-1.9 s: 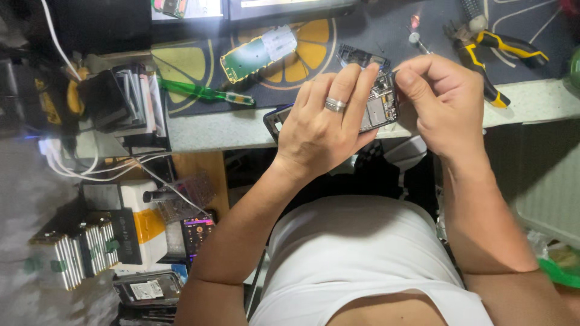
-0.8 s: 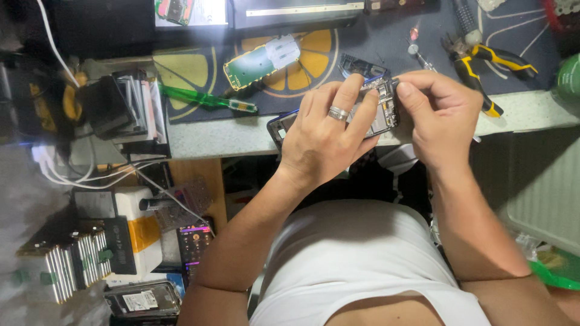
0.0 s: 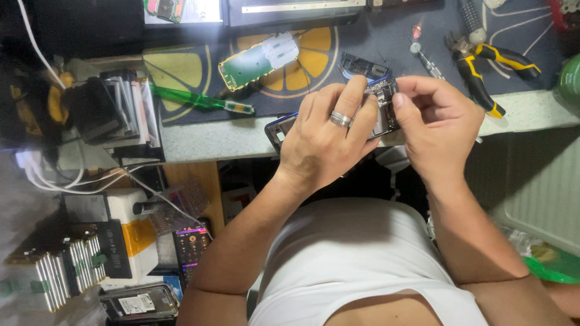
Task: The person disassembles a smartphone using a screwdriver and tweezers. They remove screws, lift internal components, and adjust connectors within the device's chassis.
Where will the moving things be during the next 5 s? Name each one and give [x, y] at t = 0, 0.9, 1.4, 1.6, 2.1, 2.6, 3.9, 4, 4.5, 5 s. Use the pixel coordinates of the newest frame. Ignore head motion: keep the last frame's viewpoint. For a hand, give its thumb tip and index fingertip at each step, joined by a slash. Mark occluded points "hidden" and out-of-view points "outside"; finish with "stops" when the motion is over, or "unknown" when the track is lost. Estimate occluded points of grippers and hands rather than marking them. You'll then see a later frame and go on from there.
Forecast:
opened smartphone chassis: [335, 118] [337, 118] [335, 116] [335, 116] [334, 118] [334, 115] [338, 117] [344, 121] stops
left hand: [372, 136]/[372, 95] [376, 133]/[372, 97] [374, 132]/[369, 96] [375, 135]/[368, 94] [373, 135]/[368, 91] [378, 117]/[362, 92] [362, 98]/[361, 88] [360, 101]/[359, 95] stops
right hand: [397, 97]/[400, 85] [398, 93]/[396, 85] [396, 90]/[394, 85] [395, 84]/[394, 82] [399, 83]/[399, 85] [390, 86]/[396, 78] [388, 92]/[390, 75] [387, 91]/[391, 75] stops

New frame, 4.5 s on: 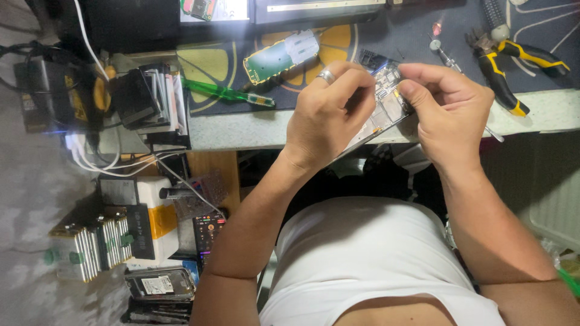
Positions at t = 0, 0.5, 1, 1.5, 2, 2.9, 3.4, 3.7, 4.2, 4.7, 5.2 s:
opened smartphone chassis: [361, 116] [361, 114] [359, 118] [354, 118] [358, 116] [363, 122] [360, 128] [356, 130] [356, 128] stops
light blue tweezers: hidden hidden hidden [410, 80] [410, 80] [410, 80] [410, 80] [396, 80] [422, 81] [452, 88] [461, 94]
left hand: [373, 92]/[369, 86] [372, 92]/[370, 85] [372, 91]/[371, 67] [363, 88]/[366, 71] [357, 76]/[364, 63] [367, 91]/[370, 80] [374, 99]/[377, 92] [371, 99]/[373, 91] [372, 100]/[371, 94] [372, 97]/[375, 87] [371, 96]/[375, 87]
right hand: [402, 82]/[407, 68] [404, 80]/[407, 67] [398, 80]/[400, 69] [420, 81]/[420, 70] [494, 98]/[487, 86] [520, 100]/[518, 89] [461, 103]/[462, 96] [434, 99]/[431, 92] [439, 97]/[442, 86] [431, 94]/[455, 74] [426, 99]/[433, 94]

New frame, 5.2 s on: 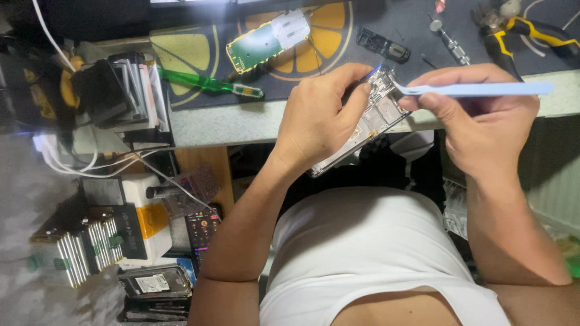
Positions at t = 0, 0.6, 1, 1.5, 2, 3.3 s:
light blue tweezers: [473, 89] [461, 82] [462, 84] [459, 90] [452, 100] [443, 108]
right hand: [428, 89]/[436, 83] [419, 86]/[423, 82] [419, 86]/[423, 83] [412, 89]/[421, 83] [408, 96]/[417, 91] [403, 103]/[412, 97]

